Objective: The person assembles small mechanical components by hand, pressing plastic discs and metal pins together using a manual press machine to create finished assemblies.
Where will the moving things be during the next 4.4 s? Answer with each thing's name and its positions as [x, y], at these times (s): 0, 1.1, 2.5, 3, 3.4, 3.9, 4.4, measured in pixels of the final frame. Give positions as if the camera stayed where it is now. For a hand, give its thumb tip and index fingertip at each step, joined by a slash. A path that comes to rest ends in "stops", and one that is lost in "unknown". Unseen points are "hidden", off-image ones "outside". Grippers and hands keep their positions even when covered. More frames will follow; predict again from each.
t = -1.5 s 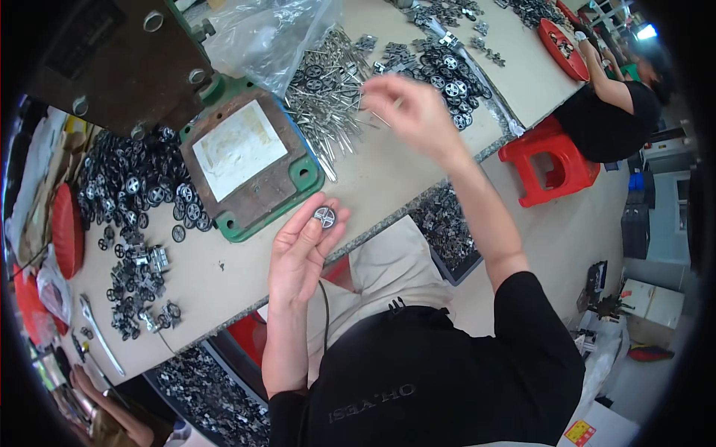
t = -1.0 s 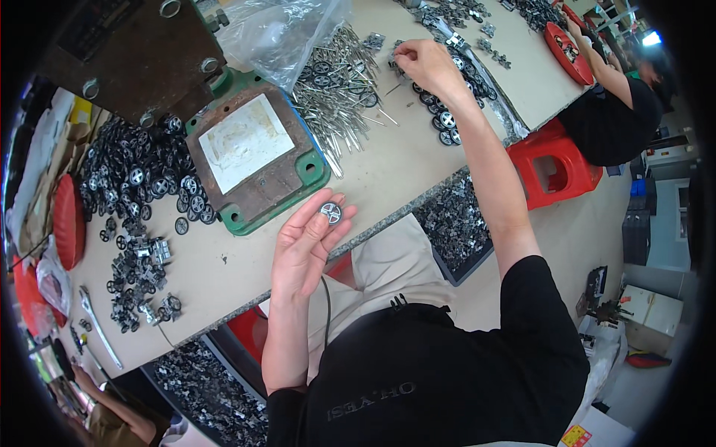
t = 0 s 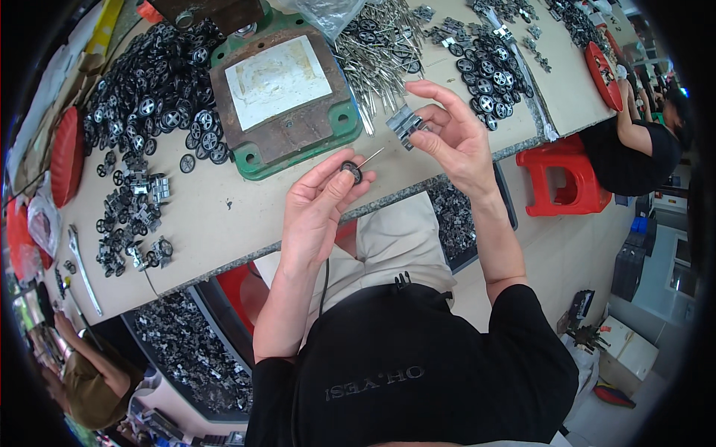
gray plastic chassis: [405, 125] [394, 137] [360, 160] [359, 162] [362, 158] stops
black spoked wheel: hidden hidden hidden [450, 50] [436, 77] [386, 144] [383, 136]
right hand: [416, 130]/[414, 96] [397, 151]/[401, 120] [454, 47]/[461, 34] [453, 55]/[455, 42] [435, 86]/[431, 69] [396, 150]/[380, 133] [387, 152]/[377, 128]

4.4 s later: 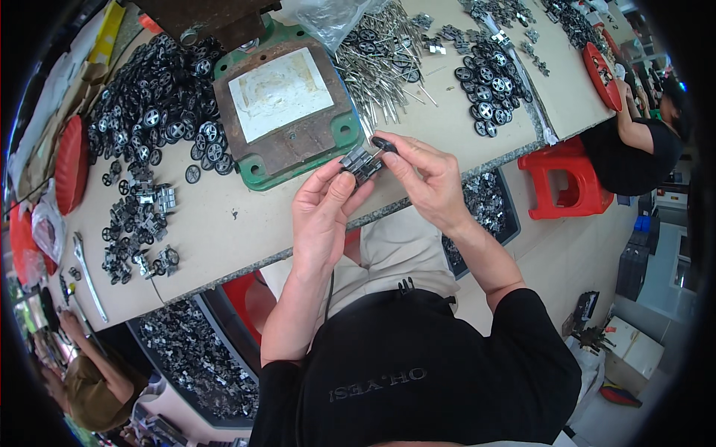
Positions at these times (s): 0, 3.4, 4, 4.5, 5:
black spoked wheel: [349, 179] [255, 110] hidden hidden hidden
gray plastic chassis: [362, 163] [243, 96] hidden hidden hidden
black spoked wheel: [384, 145] [240, 87] hidden hidden hidden
black spoked wheel: [192, 173] [192, 173] [245, 176] [303, 180] [343, 176]
left hand: [346, 177]/[349, 158] [250, 104]/[235, 94] [189, 176]/[183, 167] [303, 180]/[305, 159] [332, 171]/[344, 152]

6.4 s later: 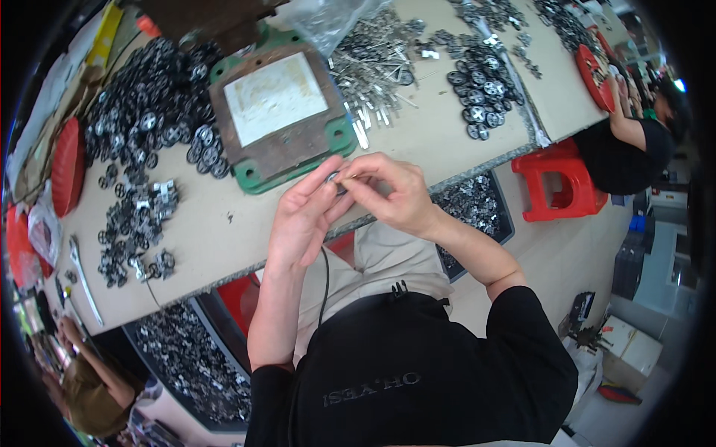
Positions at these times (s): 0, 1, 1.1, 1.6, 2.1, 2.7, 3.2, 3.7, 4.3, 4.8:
black spoked wheel: [337, 182] [347, 180] [348, 179] [342, 178] [344, 183] [352, 185] [356, 183] [358, 184] [358, 181] [339, 181]
metal axle pin: [356, 178] [364, 168] [369, 162] [360, 162] [361, 163] [362, 168] [364, 171] hidden hidden hidden
gray plastic chassis: [427, 50] [412, 109] [397, 129] [386, 141] [383, 141] [376, 144] [377, 155] [373, 158] [375, 157] [356, 168]
left hand: [332, 186]/[341, 161] [338, 181]/[346, 158] [340, 180]/[347, 159] [336, 179]/[340, 159] [339, 185]/[345, 166] [349, 190]/[348, 171] [345, 185]/[350, 166] [344, 186]/[355, 167] [357, 186]/[354, 164] [331, 182]/[332, 163]
right hand: [354, 180]/[352, 167] [411, 120]/[405, 92] [396, 141]/[401, 102] [380, 156]/[391, 123] [379, 165]/[391, 130] [382, 169]/[383, 126] [380, 176]/[382, 142] [379, 174]/[384, 132] [377, 176]/[389, 143] [416, 94]/[412, 84]

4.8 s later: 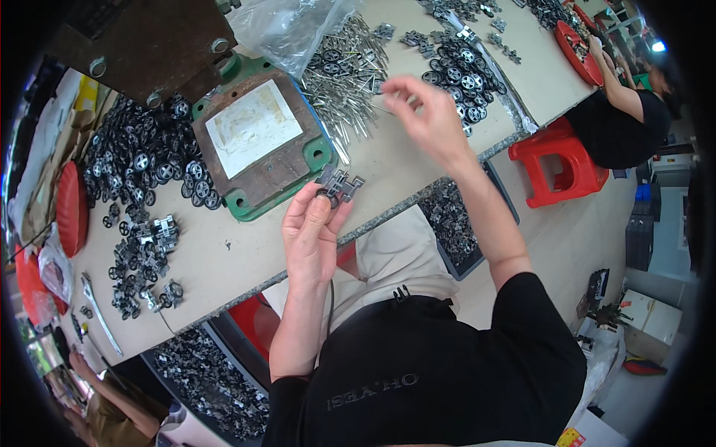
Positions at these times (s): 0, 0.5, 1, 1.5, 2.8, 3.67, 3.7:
black spoked wheel: [377, 86] [374, 86] [377, 85] [375, 85] [406, 149] [370, 164] [370, 165]
left hand: [317, 201]/[317, 183] [321, 198]/[322, 177] [323, 199]/[325, 178] [323, 198]/[327, 177] [331, 197]/[335, 176] stops
right hand: [391, 103]/[386, 93] [378, 91]/[381, 77] [383, 83]/[386, 77] [376, 91]/[380, 76] [417, 156]/[399, 139] [382, 164]/[358, 154] [382, 165]/[359, 154]

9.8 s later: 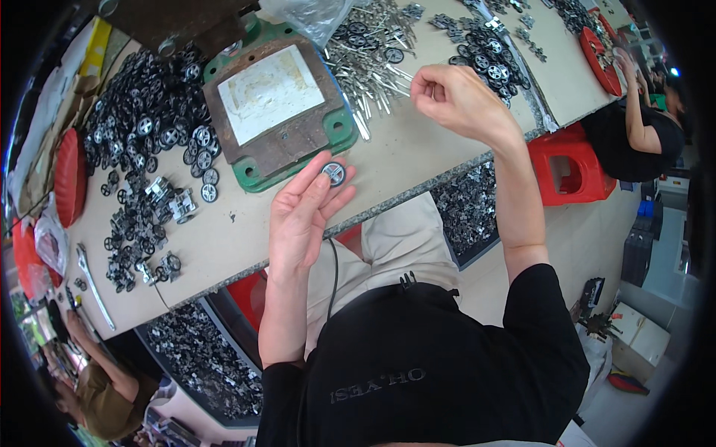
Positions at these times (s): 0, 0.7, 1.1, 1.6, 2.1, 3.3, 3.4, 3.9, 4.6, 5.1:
black spoked wheel: [333, 173] [336, 169] [335, 166] [327, 165] [335, 176] [342, 175] [340, 175] [346, 184] [352, 188] [355, 189]
metal axle pin: [407, 93] [358, 173] [356, 176] [343, 168] [350, 174] [358, 162] [356, 162] [364, 174] [370, 169] [369, 177]
gray plastic chassis: hidden hidden hidden hidden hidden [421, 55] [423, 111] [433, 139] [388, 145] [383, 155]
left hand: [322, 177]/[329, 153] [330, 173]/[326, 147] [334, 175]/[327, 147] [325, 173]/[320, 147] [329, 185]/[329, 155] [332, 179]/[335, 155] [331, 181]/[334, 156] [341, 190]/[342, 164] [351, 192]/[348, 170] [359, 197]/[345, 170]
right hand: [423, 98]/[424, 97] [388, 182]/[393, 180] [388, 184]/[395, 182] [360, 178]/[356, 163] [368, 176]/[362, 164] [434, 51]/[427, 37] [432, 98]/[420, 81] [427, 141]/[426, 121] [399, 157]/[391, 130] [392, 171]/[385, 145]

